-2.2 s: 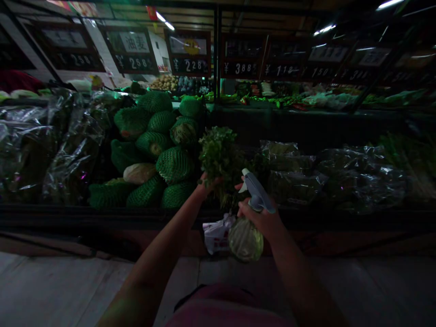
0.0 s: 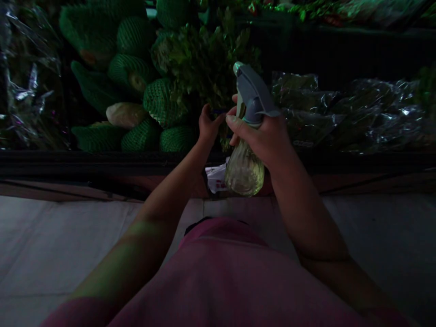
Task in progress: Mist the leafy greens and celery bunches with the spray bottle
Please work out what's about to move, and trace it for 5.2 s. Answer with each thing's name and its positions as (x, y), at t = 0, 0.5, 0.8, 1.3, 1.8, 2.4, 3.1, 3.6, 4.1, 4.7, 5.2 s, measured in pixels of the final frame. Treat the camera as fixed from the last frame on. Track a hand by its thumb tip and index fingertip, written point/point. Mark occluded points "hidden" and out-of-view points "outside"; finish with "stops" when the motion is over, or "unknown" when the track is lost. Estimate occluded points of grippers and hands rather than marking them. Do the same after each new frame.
clear spray bottle with grey trigger head: (248, 139) (241, 143) (244, 146) (252, 154) (258, 158) (244, 172) (250, 169) (259, 160) (248, 156) (255, 156) (257, 162)
leafy celery bunch with blue band: hidden hidden hidden (217, 95) (218, 97) (216, 91) (216, 103) (221, 104) (227, 106) (221, 106) (221, 97)
right hand: (226, 116)/(227, 110) (220, 123)/(219, 114) (226, 126)/(223, 110) (242, 131)/(242, 117) (250, 135)/(250, 123) (230, 155)/(226, 144) (239, 151)/(237, 137) (250, 143)/(249, 127) (233, 137)/(230, 127) (245, 133)/(245, 119) (243, 142)/(240, 127)

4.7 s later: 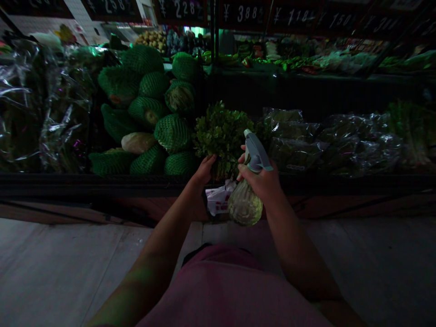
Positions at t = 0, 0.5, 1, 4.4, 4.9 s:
clear spray bottle with grey trigger head: (249, 183) (250, 188) (233, 182) (240, 174) (230, 165)
leafy celery bunch with blue band: (221, 138) (220, 131) (221, 127) (213, 120) hidden
left hand: (216, 155)/(219, 155) (215, 150)/(218, 150) (215, 151)/(218, 151) (210, 137)/(213, 136) unknown
right hand: (239, 165)/(239, 153) (237, 171)/(236, 159) (216, 164)/(212, 153) (228, 158)/(226, 146) (212, 148)/(207, 138)

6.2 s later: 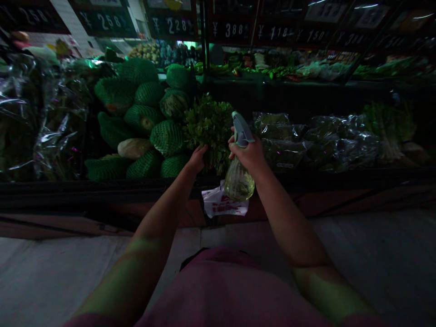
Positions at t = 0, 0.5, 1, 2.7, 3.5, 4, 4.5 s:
clear spray bottle with grey trigger head: (240, 161) (226, 183) (230, 182) (241, 165) (225, 183) (233, 184) (234, 184)
left hand: (206, 145)/(210, 145) (207, 149)/(209, 148) (207, 146)/(210, 146) (209, 154)/(211, 152) unknown
right hand: (230, 144)/(228, 135) (211, 168)/(207, 160) (217, 167)/(215, 158) (230, 147)/(230, 139) (208, 171)/(204, 164) (221, 172)/(220, 157) (222, 171)/(221, 163)

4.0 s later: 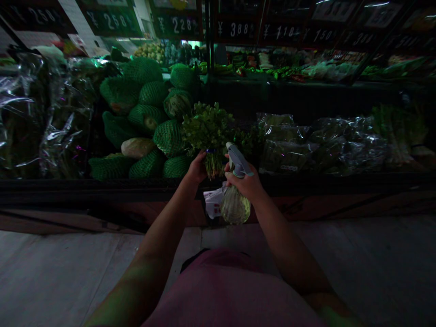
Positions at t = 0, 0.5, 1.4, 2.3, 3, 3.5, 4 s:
clear spray bottle with grey trigger head: (236, 187) (237, 186) (228, 183) (244, 184) (237, 193) stops
left hand: (206, 151)/(209, 152) (212, 156)/(200, 150) (211, 160)/(200, 153) (215, 156)/(208, 151) stops
right hand: (225, 174)/(223, 159) (225, 173)/(224, 165) (216, 166)/(215, 156) (233, 168)/(233, 158) (223, 179)/(220, 173) (230, 175)/(227, 169) (229, 178)/(226, 167)

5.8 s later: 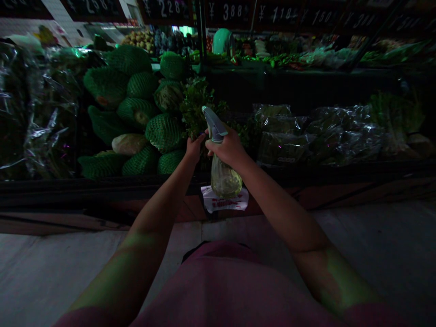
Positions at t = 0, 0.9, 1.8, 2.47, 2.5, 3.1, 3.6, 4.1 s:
clear spray bottle with grey trigger head: (223, 157) (232, 158) (237, 167) (236, 175) (236, 175) (246, 191) (249, 196) (259, 195)
leafy celery bunch with blue band: (199, 114) (198, 121) (203, 130) (202, 132) (202, 132) (200, 142) (203, 142) (204, 141)
left hand: (201, 134)/(202, 133) (210, 139)/(206, 135) (198, 147)/(208, 147) (201, 147)/(207, 151) (201, 147)/(207, 150) (207, 153)/(204, 149) (203, 158)/(196, 153) (232, 164)/(229, 158)
right hand: (206, 142)/(203, 135) (218, 141)/(214, 127) (225, 151)/(222, 140) (224, 159)/(219, 145) (224, 159)/(220, 145) (237, 176)/(233, 161) (241, 181)/(240, 168) (257, 179)/(258, 163)

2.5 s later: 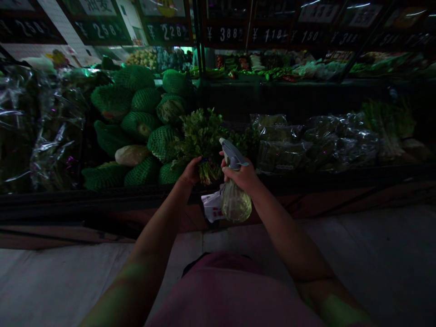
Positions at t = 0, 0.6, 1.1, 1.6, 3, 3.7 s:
clear spray bottle with grey trigger head: (235, 184) (246, 200) (249, 205) (259, 203) (268, 201) (270, 165)
leafy celery bunch with blue band: (202, 143) (201, 152) (203, 152) stops
leafy celery bunch with blue band: (242, 145) (242, 145) (242, 145) (238, 149) hidden (239, 117)
left hand: (201, 157)/(207, 160) (207, 162)/(204, 158) (203, 167)/(197, 162) (232, 173)/(229, 166) unknown
right hand: (223, 169)/(219, 156) (236, 184)/(233, 171) (241, 190)/(239, 177) (256, 187)/(257, 172) (263, 187)/(262, 173) (260, 153)/(256, 143)

